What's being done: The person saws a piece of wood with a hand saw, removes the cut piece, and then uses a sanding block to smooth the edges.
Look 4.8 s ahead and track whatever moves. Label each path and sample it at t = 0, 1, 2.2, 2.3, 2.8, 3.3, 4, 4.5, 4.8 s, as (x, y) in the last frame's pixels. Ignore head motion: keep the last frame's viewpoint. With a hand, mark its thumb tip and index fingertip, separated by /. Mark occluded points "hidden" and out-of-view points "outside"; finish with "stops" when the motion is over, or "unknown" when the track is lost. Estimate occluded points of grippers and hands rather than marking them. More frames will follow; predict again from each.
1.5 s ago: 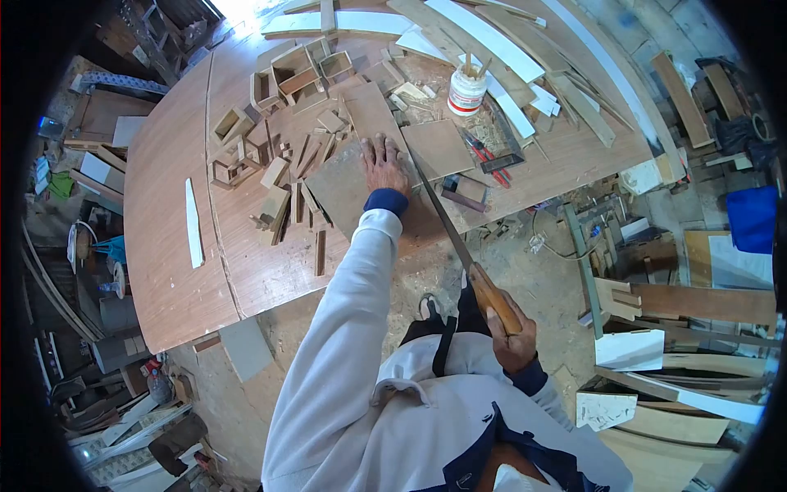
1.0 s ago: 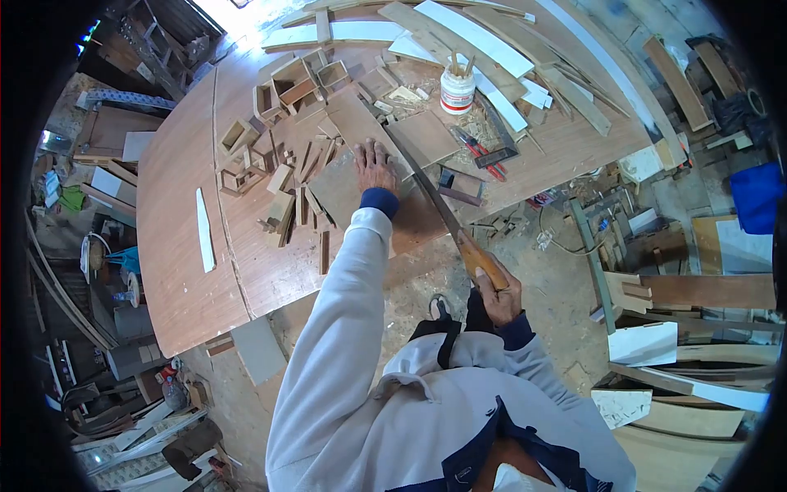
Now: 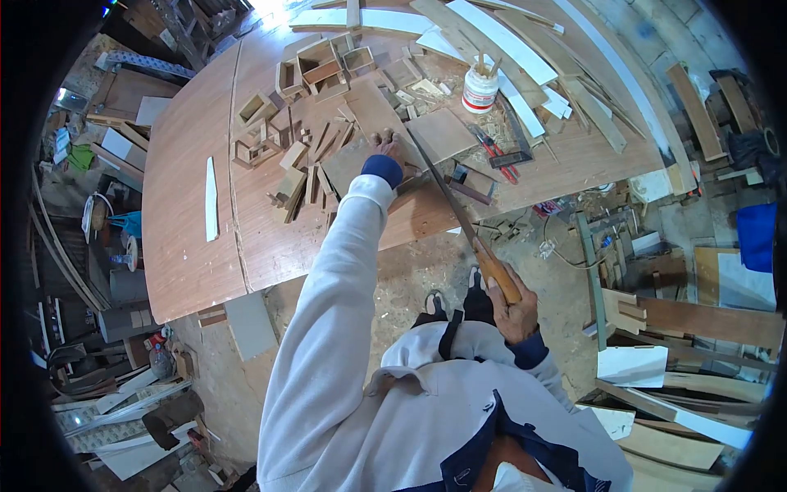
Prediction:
hand saw with wooden handle: (467, 226) (475, 247) (465, 234) (456, 212) (471, 247) (456, 217) (461, 227) (458, 216) (473, 253)
right hand: (490, 284)/(501, 262) (500, 305)/(508, 285) (485, 288)/(493, 268) (475, 270)/(483, 250) (491, 298)/(500, 278) (479, 276)/(487, 251) (480, 281)/(492, 259) (480, 270)/(489, 249) (489, 308)/(498, 287)

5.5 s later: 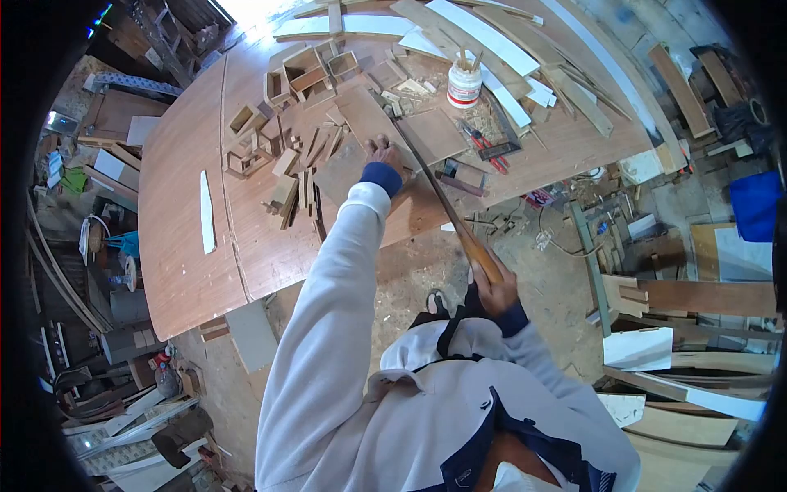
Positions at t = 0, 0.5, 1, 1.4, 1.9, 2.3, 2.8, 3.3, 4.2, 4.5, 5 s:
hand saw with wooden handle: (450, 213) (462, 228) (458, 217) (456, 200) (467, 221) (451, 202) (450, 203) (460, 205) (456, 198) (455, 212) (471, 227)
right hand: (479, 274)/(487, 252) (490, 288)/(498, 264) (487, 266)/(494, 248) (484, 249)/(491, 227) (497, 274)/(502, 254) (480, 256)/(486, 235) (475, 253)/(482, 233) (491, 251)/(495, 231) (483, 245)/(490, 225) (482, 260)/(489, 238) (505, 283)/(509, 260)

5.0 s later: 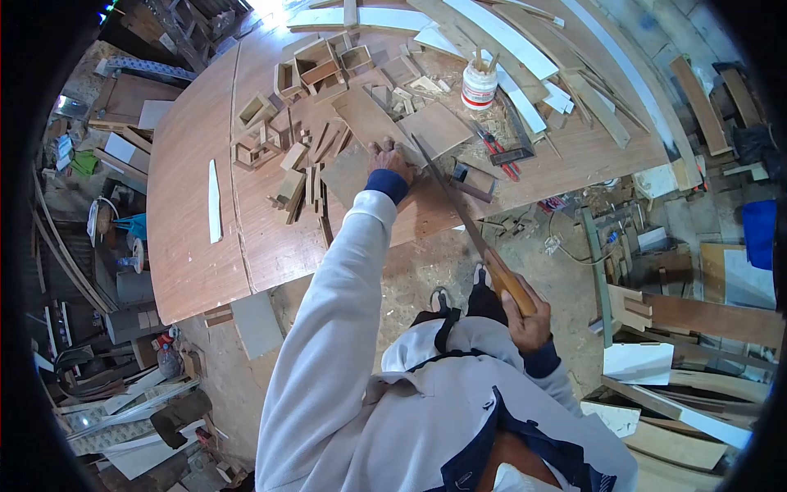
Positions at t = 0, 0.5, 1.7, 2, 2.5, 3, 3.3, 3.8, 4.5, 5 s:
hand saw with wooden handle: (476, 237) (474, 220) (466, 215) (462, 222) (476, 241) (468, 221) (464, 226) (481, 234) (491, 199) (501, 167)
left hand: (415, 170)/(395, 146) (415, 170)/(397, 148) (397, 140)/(386, 126) (403, 140)/(392, 128) (398, 141)/(385, 129) (396, 141)/(384, 126) (401, 143)/(391, 129) (398, 140)/(389, 128) (386, 152)/(379, 139) (376, 132)/(371, 125)
right hand: (505, 296)/(511, 273) (506, 272)/(511, 251) (494, 267)/(500, 247) (487, 281)/(494, 258) (502, 302)/(511, 278) (498, 278)/(503, 255) (492, 284)/(498, 264) (506, 295)/(511, 273) (515, 252)/(523, 233) (519, 218)/(525, 188)

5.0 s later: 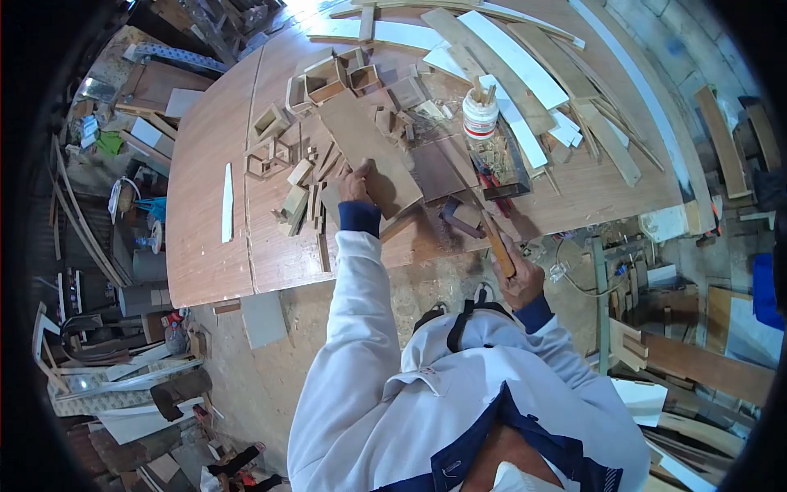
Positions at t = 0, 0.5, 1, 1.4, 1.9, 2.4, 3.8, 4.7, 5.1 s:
hand saw with wooden handle: (482, 209) (445, 175) (424, 172) (423, 166) (423, 166) (423, 166) (452, 160) (461, 149) (461, 149)
long rectangular wooden board: (371, 153) (367, 170) (363, 174) (375, 178) (367, 169) (358, 189) (372, 190) (369, 194) (372, 202)
dark sanding block: (462, 216) (462, 216) (462, 216) (462, 216) (462, 216) (462, 216) (462, 216) (453, 207) (412, 178)
left hand: (368, 162)/(364, 155) (363, 180)/(359, 171) (362, 185)/(359, 178) (376, 192)/(376, 183) (359, 174)/(362, 171) (340, 181)/(323, 163) (353, 202)/(355, 191) (343, 207)/(343, 199) (349, 218)/(343, 211)
right hand: (496, 261)/(505, 232) (466, 237)/(465, 204) (424, 227)/(433, 204) (394, 196)/(403, 183) (402, 206)/(404, 189) (423, 195)/(405, 182) (465, 240)/(473, 219) (461, 226)/(463, 209) (405, 199)/(420, 168)

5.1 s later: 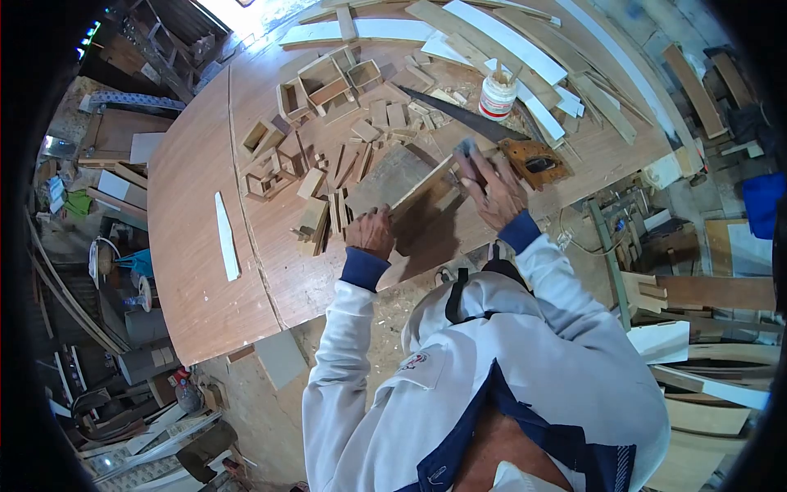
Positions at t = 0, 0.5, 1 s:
dark sanding block: (470, 161) (429, 178) (449, 172)
left hand: (392, 218)/(383, 213) (396, 230)/(392, 220) (404, 233)/(401, 224)
right hand: (468, 184)/(478, 149) (442, 195)/(442, 171) (457, 190)/(463, 168)

